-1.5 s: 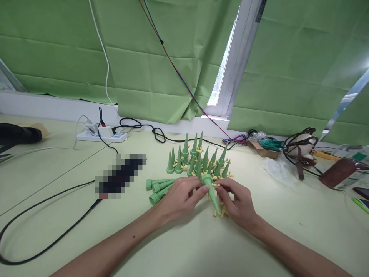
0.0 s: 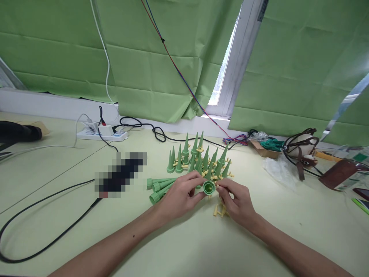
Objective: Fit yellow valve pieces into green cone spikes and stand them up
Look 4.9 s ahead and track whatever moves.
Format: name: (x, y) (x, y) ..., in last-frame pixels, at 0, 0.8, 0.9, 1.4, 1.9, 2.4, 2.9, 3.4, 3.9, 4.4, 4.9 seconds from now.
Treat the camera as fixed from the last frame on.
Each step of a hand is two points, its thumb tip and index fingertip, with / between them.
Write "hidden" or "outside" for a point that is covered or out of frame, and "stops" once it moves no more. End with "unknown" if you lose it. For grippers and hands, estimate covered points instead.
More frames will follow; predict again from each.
left hand: (207, 191)/(207, 192) (201, 190)/(203, 187) (203, 188)/(202, 192) (209, 184)/(199, 198) (211, 190)/(207, 191) (211, 194)/(209, 190) (208, 191)/(209, 187) (207, 192)/(210, 187) (206, 188)/(209, 184) (206, 187)/(208, 181) (208, 181)/(201, 202)

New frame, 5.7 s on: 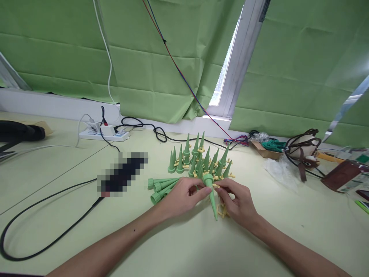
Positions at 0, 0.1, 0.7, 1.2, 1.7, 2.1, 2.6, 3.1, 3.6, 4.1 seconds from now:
green cone spike: (211, 192) (211, 192) (209, 193) (209, 184) (206, 189) (205, 192) (206, 193) (206, 192) (208, 187) (208, 185)
left hand: (211, 188)/(201, 199) (212, 189)/(202, 199) (212, 193)/(203, 196) (209, 191)/(201, 195) (200, 188)/(209, 189) (197, 186)/(210, 188) (198, 187)/(209, 188) (195, 186)/(208, 187) (201, 184)/(208, 183) (211, 188)/(199, 200)
right hand: (219, 187)/(215, 190) (219, 187)/(215, 190) (218, 187)/(215, 191) (217, 189)/(215, 192) (216, 191)/(214, 194) (214, 192)/(212, 196) (213, 191)/(212, 197) (213, 189)/(218, 202) (215, 186)/(217, 197) (217, 186)/(215, 195)

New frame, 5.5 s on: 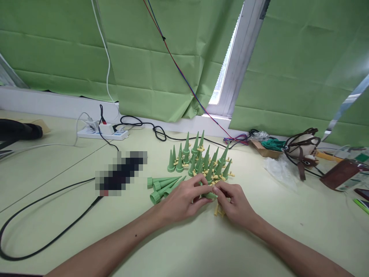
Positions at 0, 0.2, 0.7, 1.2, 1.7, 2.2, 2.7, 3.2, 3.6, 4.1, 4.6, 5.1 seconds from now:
green cone spike: (209, 194) (209, 194) (210, 195) (211, 195) (217, 194) (214, 199) (214, 192) (213, 196) (211, 188) (210, 185) (210, 189) (210, 190)
yellow valve body: (213, 185) (213, 185) (213, 186) (214, 186) (221, 184) (219, 188) (218, 187) (217, 186) (217, 187) (215, 188) (215, 186) (214, 184)
left hand: (210, 198)/(215, 196) (211, 198)/(215, 197) (209, 197)/(213, 198) (207, 195)/(215, 192) (208, 184)/(201, 196) (213, 192)/(203, 198) (212, 199)/(212, 195) (205, 193)/(212, 193) (206, 185)/(204, 191) (213, 187)/(201, 198) (212, 195)/(200, 200) (211, 196)/(216, 195)
right hand: (214, 188)/(221, 201) (214, 186)/(220, 200) (215, 185)/(224, 200) (216, 185)/(223, 201) (223, 181)/(225, 196) (221, 186)/(224, 200) (221, 186)/(226, 203) (219, 186)/(225, 203) (219, 185)/(222, 199) (218, 186)/(219, 198) stops

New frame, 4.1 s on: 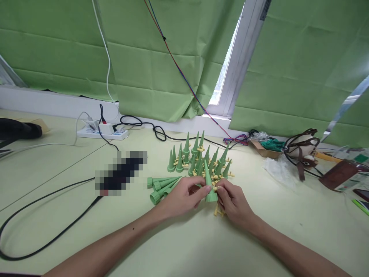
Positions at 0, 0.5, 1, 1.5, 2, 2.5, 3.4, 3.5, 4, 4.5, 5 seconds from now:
green cone spike: (209, 185) (210, 189) (210, 190) (208, 188) (207, 191) (206, 193) (207, 194) (207, 194) (208, 191) (207, 192) (199, 181)
yellow valve body: (215, 188) (215, 186) (214, 184) (213, 187) (212, 189) (211, 192) (211, 201) (210, 201) (209, 198) (210, 197) (209, 194)
left hand: (212, 187)/(201, 198) (212, 195)/(200, 200) (210, 196)/(216, 195) (209, 186)/(204, 198) (210, 184)/(208, 193) (211, 185)/(208, 193) (211, 186)/(204, 197) (211, 186)/(204, 197) (211, 183)/(211, 193) (211, 183)/(206, 193) (202, 182)/(199, 184)
right hand: (217, 186)/(219, 198) (215, 187)/(224, 200) (215, 185)/(223, 202) (214, 187)/(223, 202) (213, 191)/(224, 204) (210, 196)/(222, 207) (206, 199)/(215, 210) (205, 199)/(215, 210) (205, 201)/(217, 210) (207, 199)/(216, 207) (215, 182)/(215, 189)

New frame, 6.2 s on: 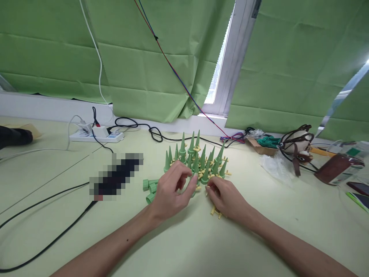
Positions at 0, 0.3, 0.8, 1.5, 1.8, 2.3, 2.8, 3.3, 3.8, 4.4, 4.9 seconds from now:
green cone spike: (195, 178) (195, 178) (195, 178) (193, 180) (195, 184) (196, 185) (193, 181) (194, 183) (195, 184) (195, 186) (196, 187)
yellow valve body: (199, 189) hidden hidden hidden (201, 190) (201, 188) (203, 181) (205, 182) (205, 183) stops
small yellow valve screw: (206, 192) (208, 185) (207, 185) (210, 179) (211, 180) (210, 181) (210, 179) (209, 182) (208, 183) stops
left hand: (194, 178)/(192, 182) (204, 193)/(201, 197) (201, 188)/(202, 194) (200, 182)/(195, 177) (201, 191)/(198, 190) (199, 188)/(199, 192) (199, 181)/(202, 183) (200, 183)/(203, 185) (201, 184)/(204, 186) (201, 186)/(206, 186) (201, 187)/(207, 189)
right hand: (209, 188)/(210, 192) (210, 183)/(212, 189) (211, 185)/(209, 187) (213, 181)/(211, 181) (212, 181)/(209, 181) (212, 182)/(209, 183) (214, 181)/(211, 182) (211, 183)/(208, 183) (210, 184)/(206, 183) (209, 184)/(205, 187) (209, 184)/(208, 192)

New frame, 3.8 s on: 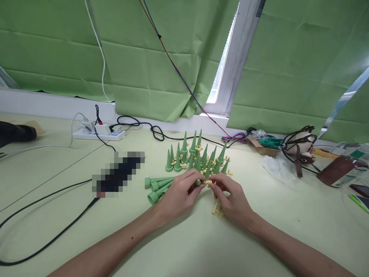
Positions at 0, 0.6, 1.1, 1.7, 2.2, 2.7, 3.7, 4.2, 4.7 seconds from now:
left hand: (203, 183)/(206, 185) (203, 185)/(208, 186) (204, 186)/(209, 188) (204, 189)/(209, 191) (204, 189)/(211, 189) (205, 190)/(210, 192) (204, 186)/(208, 188) (205, 188)/(209, 190) (203, 186)/(207, 185)
right hand: (212, 183)/(208, 183) (211, 183)/(207, 186) (211, 183)/(210, 191) (212, 182)/(218, 196) (212, 182)/(219, 196) (212, 182)/(217, 197) (212, 184)/(210, 191) (212, 181)/(218, 196) (211, 184)/(208, 183)

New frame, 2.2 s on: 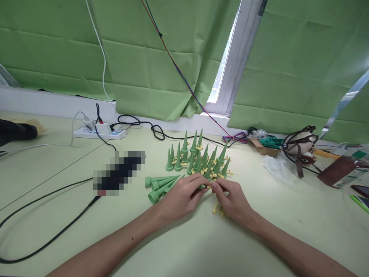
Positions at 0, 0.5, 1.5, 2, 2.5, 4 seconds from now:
right hand: (213, 182)/(220, 196) (214, 181)/(218, 197) (213, 183)/(211, 190) (213, 181)/(219, 195) (212, 184)/(209, 182) (213, 185)/(213, 191)

